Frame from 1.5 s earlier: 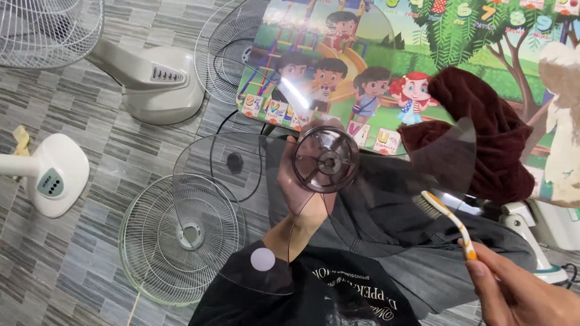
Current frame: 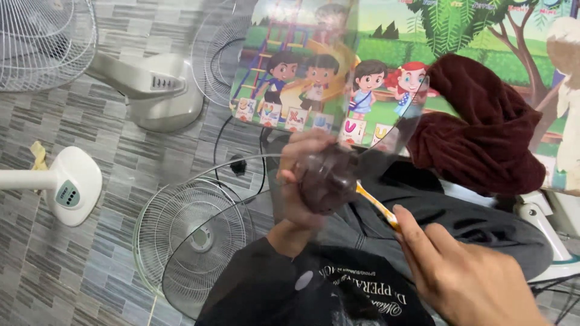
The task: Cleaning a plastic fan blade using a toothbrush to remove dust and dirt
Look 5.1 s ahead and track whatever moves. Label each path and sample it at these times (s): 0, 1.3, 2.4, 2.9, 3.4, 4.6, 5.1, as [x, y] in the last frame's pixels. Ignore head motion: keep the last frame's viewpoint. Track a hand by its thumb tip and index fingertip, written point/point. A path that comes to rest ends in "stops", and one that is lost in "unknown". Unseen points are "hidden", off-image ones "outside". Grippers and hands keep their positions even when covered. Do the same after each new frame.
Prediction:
translucent plastic fan blade: [326, 179] [308, 195] [328, 174] [331, 182] [322, 169] [327, 176] [340, 168]
orange and white toothbrush: [379, 206] [431, 227] [413, 225] [397, 193] [409, 175] [370, 200] [379, 185]
left hand: [358, 188]/[294, 176] [259, 182]/[310, 173] [287, 165]/[327, 145] [295, 186]/[325, 162] [281, 162]/[317, 138] [285, 162]/[329, 156] [303, 159]/[342, 139]
right hand: [409, 238]/[409, 202] [454, 271]/[450, 244] [452, 258]/[435, 250] [433, 225]/[416, 215] [447, 204]/[437, 179] [393, 236]/[376, 234] [397, 238]/[387, 232]

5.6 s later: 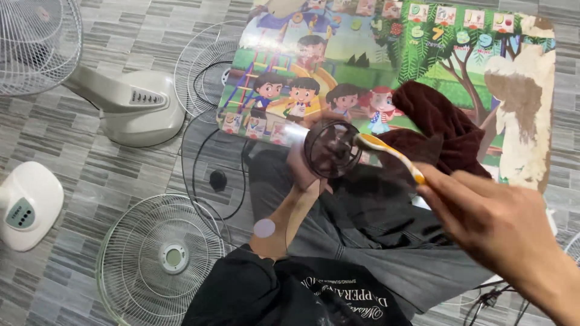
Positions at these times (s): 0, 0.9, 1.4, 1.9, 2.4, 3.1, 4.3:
translucent plastic fan blade: [332, 149] [348, 160] [334, 150] [337, 145] [302, 135] [317, 152] [318, 159]
orange and white toothbrush: [402, 159] [373, 185] [391, 176] [361, 173] [535, 236] [395, 205] [523, 166]
left hand: [314, 137]/[331, 118] [321, 149]/[353, 132] [300, 134]/[330, 114] [301, 133]/[329, 110] [278, 120]/[311, 107] [285, 137]/[314, 119] [275, 136]/[317, 121]
right hand: [431, 186]/[420, 164] [397, 220]/[380, 217] [409, 217]/[390, 218] [374, 206]/[372, 182] [515, 252]/[499, 258] [405, 241]/[404, 228] [486, 196]/[483, 173]

